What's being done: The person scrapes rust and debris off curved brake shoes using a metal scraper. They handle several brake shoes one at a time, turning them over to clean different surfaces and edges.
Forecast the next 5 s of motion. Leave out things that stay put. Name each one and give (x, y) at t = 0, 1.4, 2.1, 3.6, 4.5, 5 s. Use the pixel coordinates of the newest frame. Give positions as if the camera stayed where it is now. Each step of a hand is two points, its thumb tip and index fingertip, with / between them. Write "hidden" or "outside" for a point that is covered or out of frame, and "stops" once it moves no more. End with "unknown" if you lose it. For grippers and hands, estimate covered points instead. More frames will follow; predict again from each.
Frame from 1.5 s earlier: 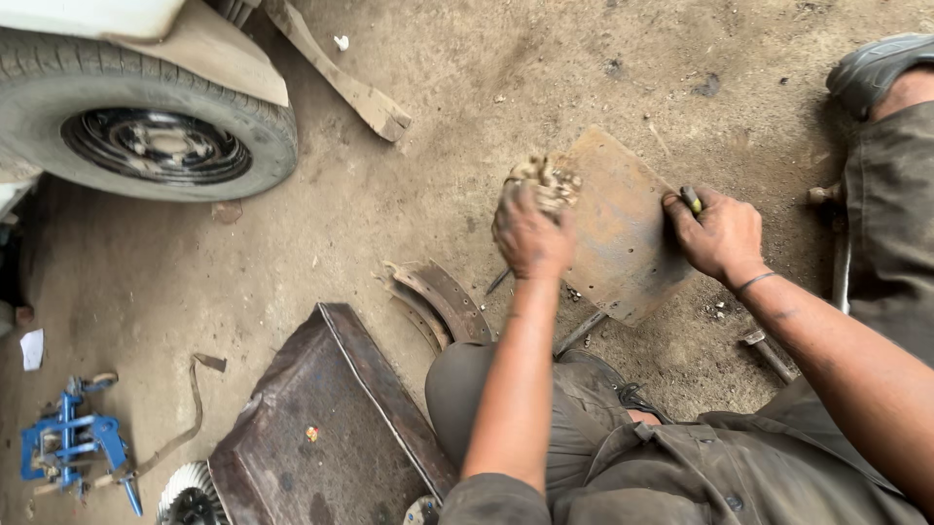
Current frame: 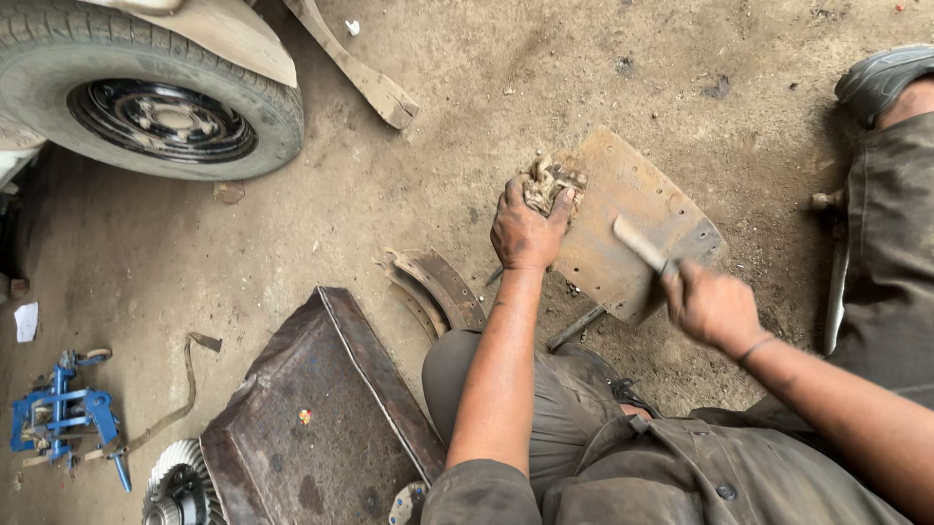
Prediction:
rusty curved brake shoe: (635, 223) (627, 224) (625, 209) (629, 199) stops
metal scraper blade: (651, 252) (705, 191) (678, 155) (686, 166) (697, 171) (698, 176)
dirty beige rag: (550, 182) (581, 167) (577, 149) stops
left hand: (571, 193)/(511, 174) (593, 180)/(551, 144) (584, 161)/(537, 131) (583, 152)/(538, 126) stops
right hand: (668, 268)/(679, 274) (720, 218)/(719, 215) (699, 185)/(693, 158) (705, 192)/(698, 158) (715, 189)/(710, 162) (716, 193)/(706, 162)

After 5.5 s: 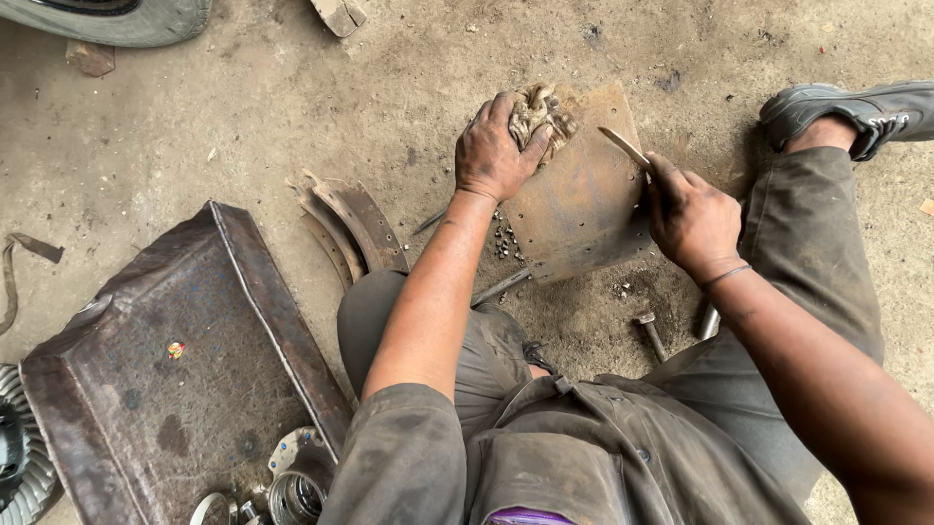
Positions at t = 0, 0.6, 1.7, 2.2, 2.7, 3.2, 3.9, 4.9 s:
metal scraper blade: (635, 155) (638, 184) (637, 186) (628, 168) (636, 187) (624, 157) (629, 130) (625, 144)
dirty beige rag: (540, 118) (536, 122) (539, 124) (536, 126) (539, 129) (537, 130) (548, 144) (540, 165)
left hand: (546, 133)/(508, 97) (546, 129)/(505, 90) (545, 132)/(505, 94) (543, 135)/(505, 101) (545, 137)/(505, 104) (546, 140)/(503, 101) (561, 178)/(547, 157) (556, 198)/(525, 155)
right hand: (655, 199)/(653, 168) (650, 204)/(650, 171) (659, 211)/(650, 178) (662, 213)/(653, 178) (661, 212)/(650, 178) (653, 212)/(651, 169) (625, 159)/(637, 158) (619, 167)/(626, 170)

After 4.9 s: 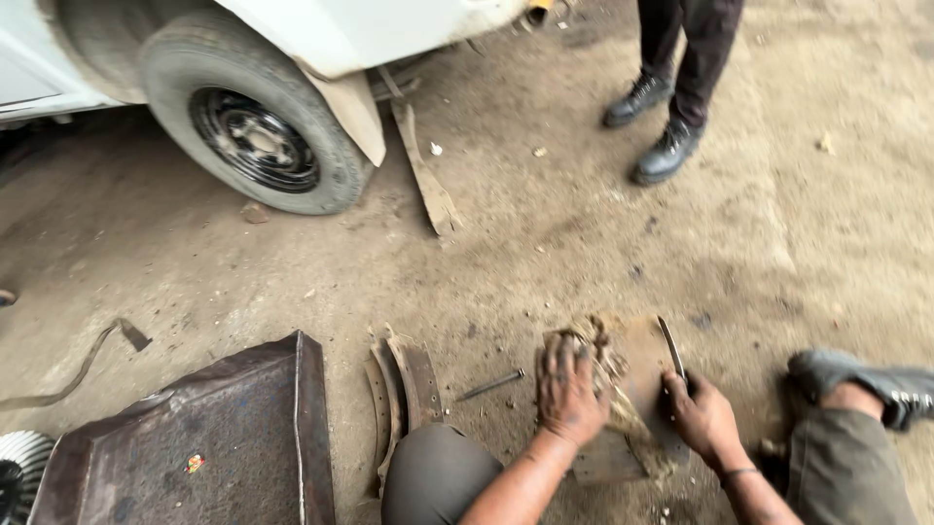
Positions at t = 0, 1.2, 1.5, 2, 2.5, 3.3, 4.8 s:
rusty curved brake shoe: (625, 394) (604, 371) (615, 381) (608, 387) (597, 378) (591, 380) (608, 383)
metal scraper blade: (674, 357) (665, 346) (680, 345) (660, 348) (642, 340) (608, 351) (626, 328)
dirty beige rag: (598, 357) (539, 465) (516, 508) stops
left hand: (609, 389)/(586, 346) (566, 404)/(550, 385) (506, 455)/(496, 427) (619, 332)/(594, 288) (615, 327)/(585, 297) (578, 305)/(570, 304) (559, 307)/(563, 331)
right hand: (668, 375)/(675, 380) (666, 362)/(675, 365) (674, 364)/(686, 366) (654, 368)/(670, 372) (645, 383)/(655, 357) (632, 409)/(620, 369) (644, 373)/(637, 340)

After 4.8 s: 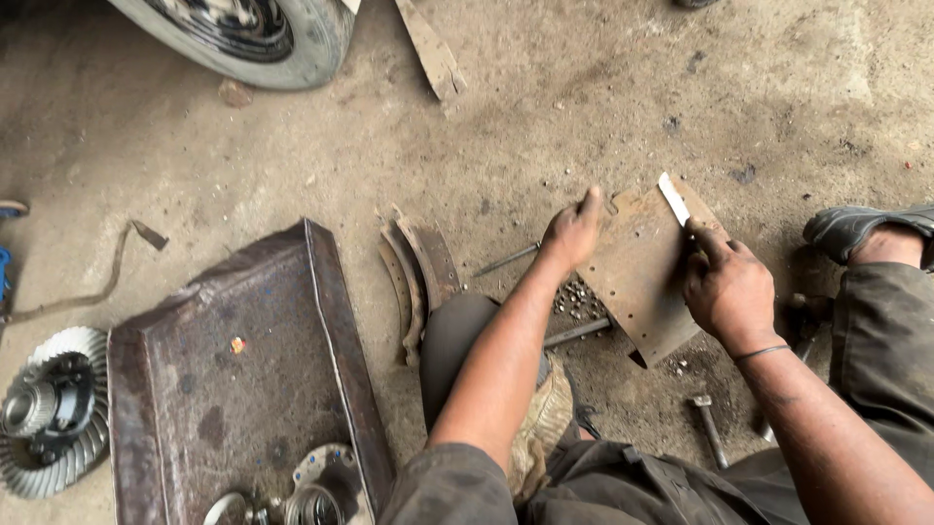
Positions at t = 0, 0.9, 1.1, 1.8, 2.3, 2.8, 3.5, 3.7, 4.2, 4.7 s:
rusty curved brake shoe: (649, 270) (651, 271) (641, 272) (643, 265) (634, 264) (638, 266) (631, 267) stops
metal scraper blade: (679, 209) (624, 255) (661, 225) (605, 276) (664, 236) (657, 266) (630, 277) (657, 264) (601, 317) (668, 280)
left hand: (596, 187)/(597, 214) (582, 181)/(590, 216) (578, 180)/(582, 204) (575, 180)/(576, 203) (579, 179)/(575, 197) (610, 206)/(573, 203) (599, 201)/(563, 194) (593, 199)/(561, 194) stops
right hand: (697, 260)/(691, 221) (667, 286)/(660, 260) (670, 286)/(670, 258) (650, 322)/(645, 285) (673, 293)/(673, 263) (668, 318)/(667, 287) (657, 333)/(645, 295) (663, 327)/(658, 292) (657, 349)/(633, 317) (673, 341)/(656, 309)

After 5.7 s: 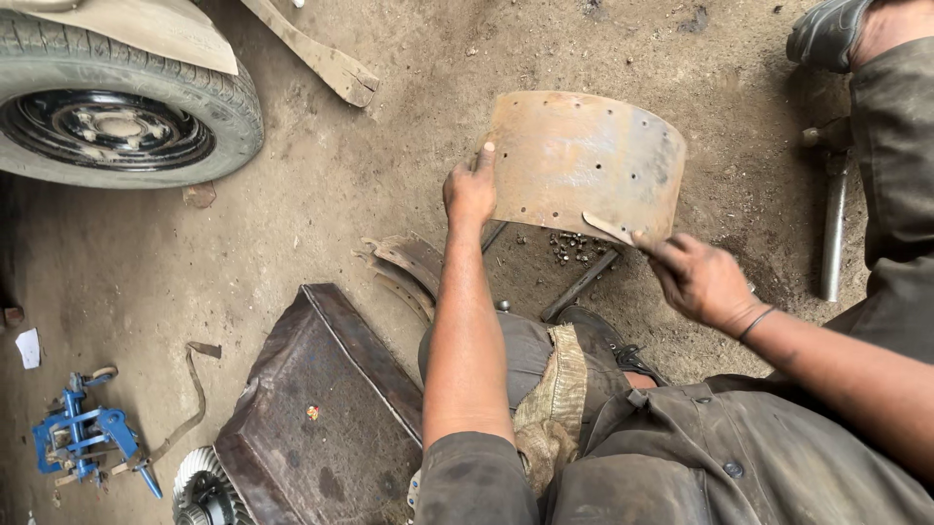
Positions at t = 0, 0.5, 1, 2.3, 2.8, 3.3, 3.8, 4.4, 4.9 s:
rusty curved brake shoe: (584, 163) (579, 171) (577, 183) (575, 192) stops
metal scraper blade: (616, 232) (624, 205) (631, 201) (594, 174) (636, 161) (636, 165) (634, 166) (621, 208) (634, 156)
left hand: (487, 145)/(476, 165) (477, 156)/(464, 184) (478, 166)/(465, 191) (481, 163)/(465, 183) (477, 169)/(466, 189) (479, 165)/(464, 184) (476, 165)/(463, 184) (479, 163)/(459, 178) (475, 170)/(461, 183)
right hand: (654, 258)/(639, 233) (650, 240)/(633, 220) (651, 218)/(632, 191) (625, 199)/(614, 173) (650, 198)/(645, 178) (660, 183)/(657, 188) (650, 194)/(649, 206) (646, 208)/(650, 212) (651, 188)/(657, 197)

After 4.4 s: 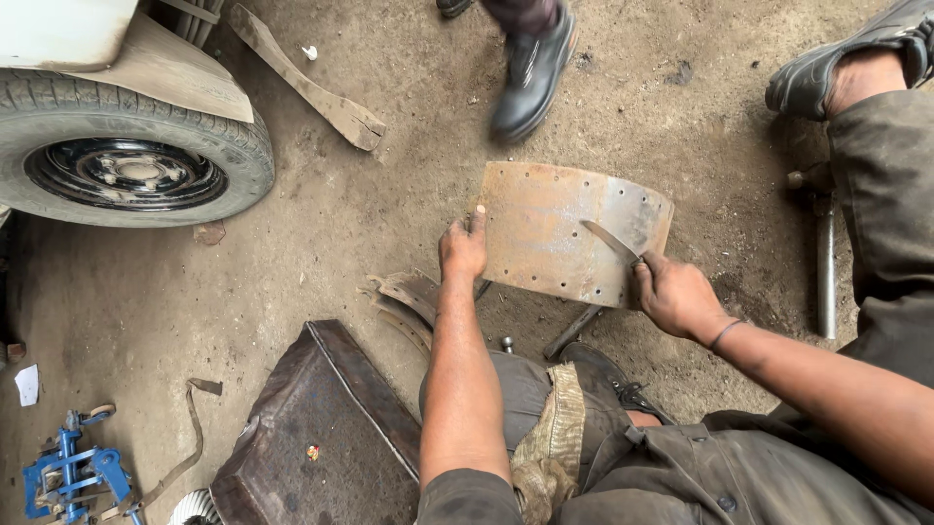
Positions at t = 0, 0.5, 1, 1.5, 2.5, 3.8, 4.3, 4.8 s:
rusty curved brake shoe: (572, 233) (568, 232) (570, 232) (578, 219) (590, 197) stops
metal scraper blade: (616, 245) (626, 196) (620, 214) (609, 276) (600, 229) (611, 290) (593, 263) (617, 272)
left hand: (479, 205)/(460, 218) (475, 212)/(462, 223) (483, 207)/(476, 224) (496, 196)/(467, 203) (518, 163)/(498, 176) (537, 154)/(497, 136) stops
right hand: (640, 245)/(644, 248) (643, 226)/(650, 234) (637, 248)/(639, 239) (636, 278)/(637, 279) (628, 259)/(631, 251) (628, 289)/(637, 275) (627, 277)/(637, 264) (634, 274)/(647, 260)

